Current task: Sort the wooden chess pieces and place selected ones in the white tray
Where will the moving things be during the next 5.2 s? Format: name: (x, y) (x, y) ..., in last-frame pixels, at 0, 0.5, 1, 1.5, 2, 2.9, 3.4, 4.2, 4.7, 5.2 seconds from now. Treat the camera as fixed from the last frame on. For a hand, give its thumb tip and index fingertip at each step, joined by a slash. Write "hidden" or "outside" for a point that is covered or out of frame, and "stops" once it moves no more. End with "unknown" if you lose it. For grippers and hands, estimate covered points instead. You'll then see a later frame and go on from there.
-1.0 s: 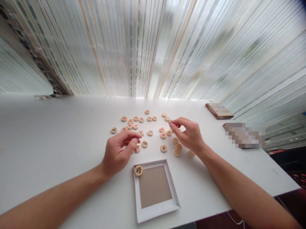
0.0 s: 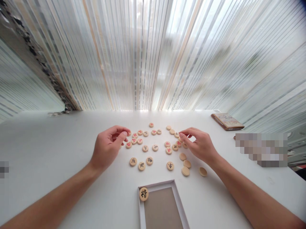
wooden chess piece with red 士: (140, 132) (140, 132) (140, 132) (141, 129) (143, 119) (147, 117) (149, 120) (145, 149) (148, 152) (147, 150)
left hand: (127, 133)/(129, 134) (131, 126)/(135, 125) (138, 129)/(141, 129) (144, 129)/(142, 131) (144, 119)/(145, 120) (156, 119)/(152, 116) (157, 119)/(152, 119) (149, 150)/(148, 148) (153, 154)/(153, 150) (151, 152)/(152, 143)
right hand: (181, 135)/(180, 137) (158, 132)/(156, 134) (142, 133)/(142, 132) (142, 132)/(142, 130) (142, 119)/(138, 117) (146, 117)/(147, 116) (148, 122)/(147, 117) (144, 152)/(143, 151) (146, 155)/(145, 152) (148, 155)/(144, 143)

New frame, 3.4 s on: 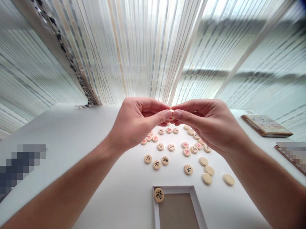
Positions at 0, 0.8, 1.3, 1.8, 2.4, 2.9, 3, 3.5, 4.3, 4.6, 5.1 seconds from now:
wooden chess piece with red 士: (172, 114) (163, 147) (166, 150) (166, 148) (167, 151) (165, 153) (165, 153) (167, 155) (167, 153) (170, 155) (170, 154)
left hand: (183, 114)/(175, 113) (168, 148)/(166, 146) (173, 153)/(171, 148) (170, 151)/(171, 141) (171, 155)/(172, 145) (172, 155)/(170, 152) (171, 155)/(169, 151) (174, 162)/(170, 151) (172, 159)/(169, 148) (175, 161)/(174, 151) (174, 163)/(174, 151)
right hand: (172, 117)/(168, 112) (162, 149)/(160, 148) (165, 154)/(163, 149) (166, 153)/(162, 140) (165, 159)/(161, 141) (165, 152)/(161, 147) (166, 153)/(162, 146) (165, 160)/(164, 148) (165, 162)/(162, 146) (164, 161)/(166, 151) (165, 158)/(165, 150)

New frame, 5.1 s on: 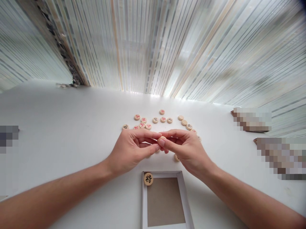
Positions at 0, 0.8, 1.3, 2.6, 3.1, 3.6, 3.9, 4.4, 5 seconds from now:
left hand: (166, 150)/(166, 139) (162, 142)/(162, 134) (162, 145)/(161, 134) (161, 138)/(162, 133) (163, 141)/(162, 134) (162, 142)/(161, 135) (163, 146)/(161, 134) (161, 144)/(160, 135) (162, 137)/(162, 131)

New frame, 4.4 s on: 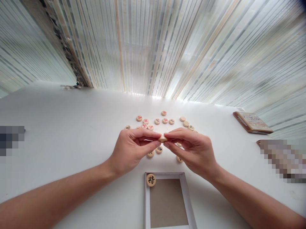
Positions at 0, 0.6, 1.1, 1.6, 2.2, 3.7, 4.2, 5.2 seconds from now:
wooden chess piece with red 士: (163, 139) (163, 138) (163, 138) (162, 140) (165, 145) (158, 180) stops
left hand: (164, 145)/(163, 136) (165, 138)/(165, 132) (165, 142)/(166, 133) (163, 142)/(164, 138) (167, 149)/(164, 142) (166, 158)/(166, 163) (145, 124)/(147, 128) (123, 108)/(128, 111)
right hand: (165, 144)/(164, 136) (164, 145)/(163, 135) (163, 147)/(161, 135) (164, 147)/(162, 142) (164, 152)/(160, 149) (164, 187)/(158, 185) (196, 116)/(194, 119) (195, 124)/(196, 130)

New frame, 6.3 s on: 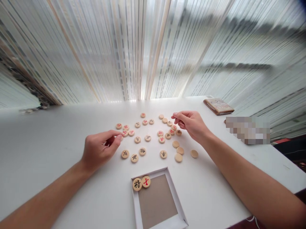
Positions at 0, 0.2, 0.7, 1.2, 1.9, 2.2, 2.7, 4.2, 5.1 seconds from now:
wooden chess piece with red 士: (161, 116) (161, 116) (161, 116) (161, 116) (161, 116) (161, 116) (161, 116) (163, 119) (143, 145)
left hand: (120, 136)/(121, 138) (117, 134)/(122, 139) (115, 134)/(122, 141) (112, 131)/(119, 134) (108, 127)/(110, 124) (110, 127)/(110, 124) (111, 128)/(111, 124) (112, 129)/(114, 127) (143, 149)/(144, 145)
right hand: (172, 114)/(173, 121) (171, 114)/(173, 121) (172, 115)/(175, 122) (169, 117)/(171, 124) (178, 113)/(179, 117) (177, 116)/(176, 117) (165, 120)/(165, 124) (162, 119)/(164, 118) (140, 155)/(141, 144)

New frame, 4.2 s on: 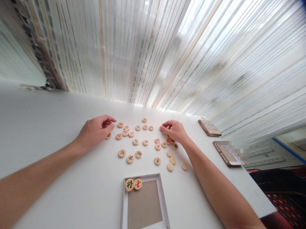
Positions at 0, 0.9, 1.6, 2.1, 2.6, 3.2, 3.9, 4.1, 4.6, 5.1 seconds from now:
wooden chess piece with red 士: (162, 128) (144, 147) (145, 153) (145, 153) (145, 151) (145, 150) (145, 151) (145, 150) (147, 155) (144, 154)
left hand: (114, 126)/(115, 124) (147, 150)/(146, 147) (148, 154)/(148, 156) (148, 159)/(150, 155) (145, 153)/(149, 145) (147, 156)/(149, 147) (147, 155)/(149, 150) (147, 152)/(148, 149) (148, 159)/(150, 157) (147, 159)/(147, 159)
right hand: (161, 127)/(163, 127) (144, 155)/(144, 145) (147, 155)/(146, 150) (145, 161)/(148, 152) (147, 151)/(145, 145) (143, 161)/(145, 148) (146, 153)/(145, 150) (144, 155)/(144, 146) (141, 165)/(145, 154) (143, 160)/(143, 154)

